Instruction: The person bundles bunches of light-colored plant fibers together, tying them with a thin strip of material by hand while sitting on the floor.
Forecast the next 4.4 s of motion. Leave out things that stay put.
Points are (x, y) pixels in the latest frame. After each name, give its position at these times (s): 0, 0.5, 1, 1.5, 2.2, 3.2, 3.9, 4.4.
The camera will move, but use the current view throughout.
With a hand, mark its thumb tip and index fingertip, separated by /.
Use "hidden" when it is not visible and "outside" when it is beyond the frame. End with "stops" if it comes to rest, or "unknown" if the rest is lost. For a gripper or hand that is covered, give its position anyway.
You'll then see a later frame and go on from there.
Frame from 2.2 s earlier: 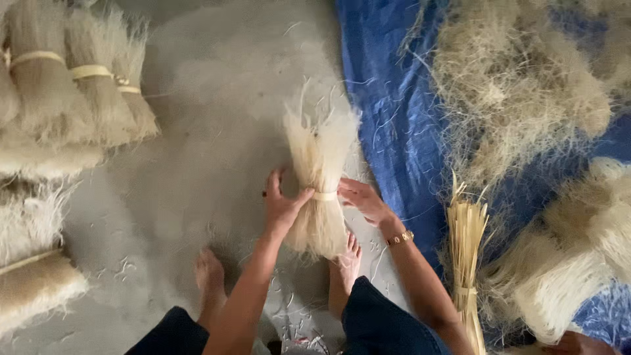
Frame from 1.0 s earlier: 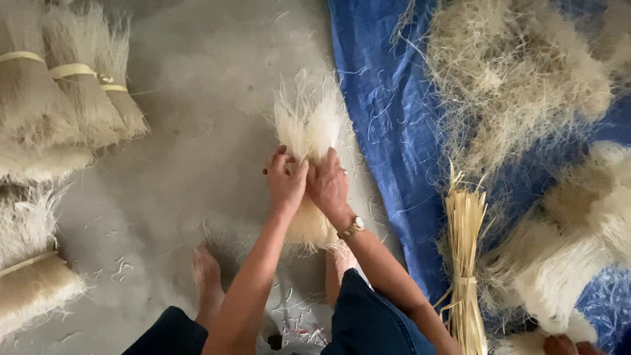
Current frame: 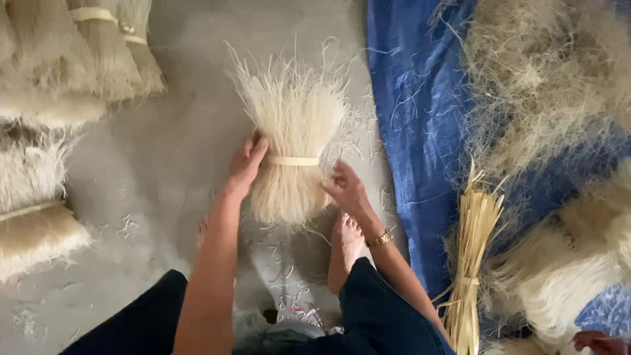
tied bundle of pale fibers: (291, 146) (291, 129) (269, 87) (399, 62) (473, 71) (476, 60) (482, 134) (434, 167)
left hand: (270, 140)/(260, 140) (283, 182)/(278, 147) (333, 203)/(292, 129) (444, 121)/(417, 75) (474, 115)/(484, 86) (481, 132)/(485, 96) (456, 226)/(463, 144) (373, 224)/(388, 180)
right hand: (319, 191)/(335, 164) (342, 202)/(354, 149) (364, 220)/(440, 149) (492, 165)/(491, 137) (614, 182)/outside (551, 174)/(539, 172) (536, 186)/(579, 151) (532, 180)/(520, 168)

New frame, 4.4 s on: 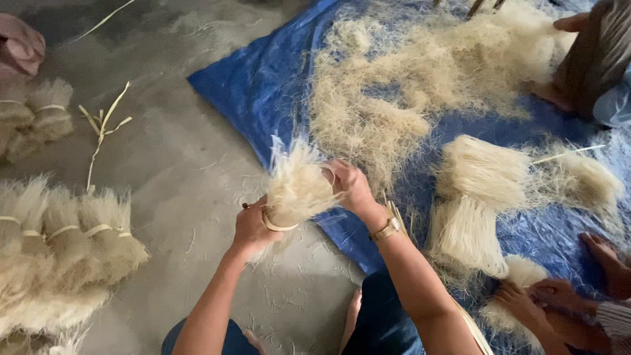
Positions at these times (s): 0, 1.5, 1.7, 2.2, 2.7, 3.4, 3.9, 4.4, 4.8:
tied bundle of pale fibers: (291, 195) (271, 208) (265, 210) (263, 211) (266, 215) (258, 214) (255, 215) (260, 213) (263, 212)
left hand: (282, 238)/(277, 213) (255, 226)/(266, 199) (250, 225)/(264, 199) (251, 230)/(263, 201) (253, 231)/(266, 206) (245, 231)/(260, 205) (240, 230)/(251, 205) (247, 235)/(252, 207) (248, 231)/(254, 206)
right hand: (321, 176)/(318, 175) (334, 202)/(325, 201) (377, 163)/(383, 151) (321, 214)/(318, 199) (334, 188)/(323, 175) (324, 211)/(318, 207) (315, 219)/(312, 215) (320, 198)/(320, 191) (328, 223)/(318, 212)

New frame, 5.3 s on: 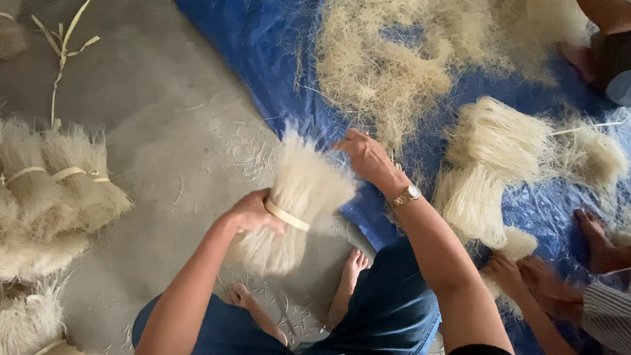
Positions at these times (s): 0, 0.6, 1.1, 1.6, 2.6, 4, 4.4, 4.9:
tied bundle of pale fibers: (290, 207) (299, 216) (293, 215) (262, 180) (251, 162) (222, 180) (213, 196) (212, 200)
left hand: (286, 239)/(284, 206) (292, 251)/(293, 220) (285, 250)/(283, 217) (271, 221)/(265, 187) (276, 192)/(240, 177) (240, 208)/(219, 189) (227, 256)/(211, 192) (224, 253)/(223, 211)
right hand: (352, 153)/(333, 154) (340, 157)/(339, 144) (339, 158)/(322, 151) (346, 146)/(341, 119) (335, 128)/(334, 125) (350, 144)/(348, 124) (253, 219)/(241, 183) (276, 220)/(252, 183)

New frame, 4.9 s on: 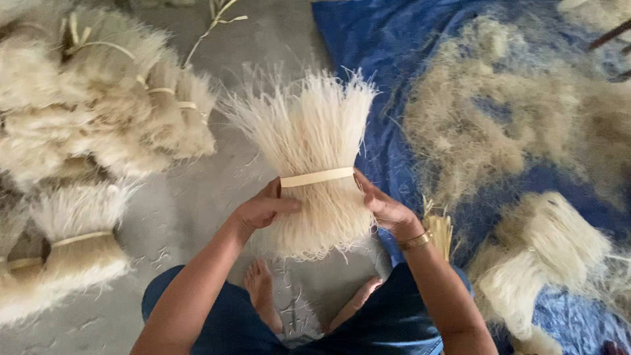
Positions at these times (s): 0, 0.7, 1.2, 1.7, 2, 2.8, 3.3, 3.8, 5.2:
tied bundle of pale fibers: (314, 168) (336, 170) (348, 180) (358, 164) (338, 156) (329, 150) (331, 152) (316, 161) (268, 176)
left hand: (306, 213)/(310, 182) (342, 215)/(326, 158) (332, 184)/(327, 178) (343, 202)/(346, 179) (336, 189)/(326, 168) (317, 177)/(313, 155) (335, 173)/(316, 156) (311, 174)/(300, 151) (271, 204)/(251, 173)
right hand: (366, 202)/(344, 170) (348, 205)/(348, 168) (369, 212)/(351, 189) (387, 200)/(364, 184) (371, 173)/(361, 140) (364, 165)/(351, 146) (360, 157)/(362, 162) (336, 198)/(336, 166) (333, 255)/(336, 247)

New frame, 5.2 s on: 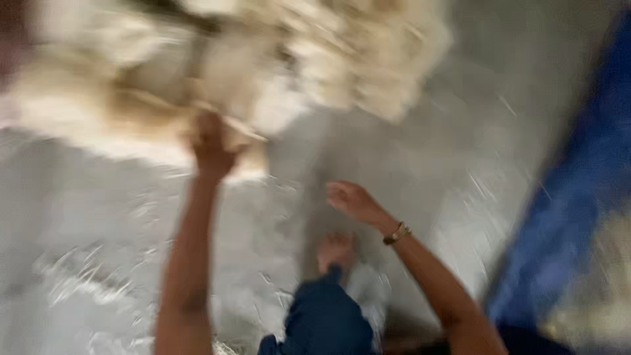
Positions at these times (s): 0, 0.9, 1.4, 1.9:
left hand: (248, 147)/(216, 110) (185, 144)/(150, 143) (263, 178)/(249, 153) (325, 146)/(323, 130)
right hand: (328, 201)/(328, 190) (328, 177)/(352, 151) (295, 174)/(284, 141) (417, 110)/(459, 76)

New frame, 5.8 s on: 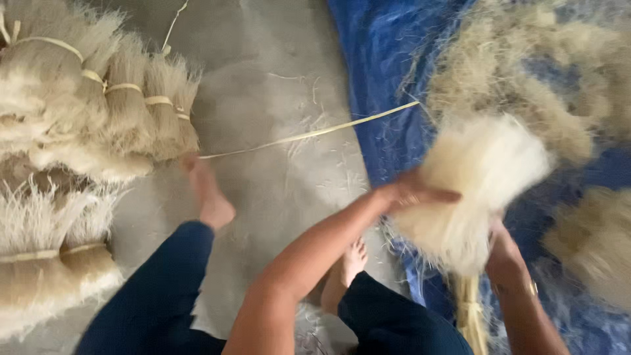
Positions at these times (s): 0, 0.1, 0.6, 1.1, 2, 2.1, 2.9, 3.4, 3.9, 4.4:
untied bunch of pale fibers: (468, 192) (440, 159) (323, 93) (290, 170) (293, 204) (286, 195) (279, 183) (282, 184) (281, 188) (287, 169)
left hand: (459, 201)/(455, 181) (435, 172)/(428, 153) (309, 132)/(300, 96) (262, 187)/(263, 173) (309, 220)/(294, 221) (300, 214)/(288, 213) (280, 188)/(240, 193) (291, 190)/(259, 196) (284, 198)/(264, 200) (294, 189)/(281, 183)
right hand: (484, 212)/(454, 207) (459, 177)/(428, 179) (341, 135)/(336, 125) (331, 156)/(323, 153) (301, 209)/(305, 199) (295, 204)/(302, 193) (322, 194)/(333, 182) (290, 196)/(307, 187) (283, 201)/(300, 195) (297, 191)/(316, 175)

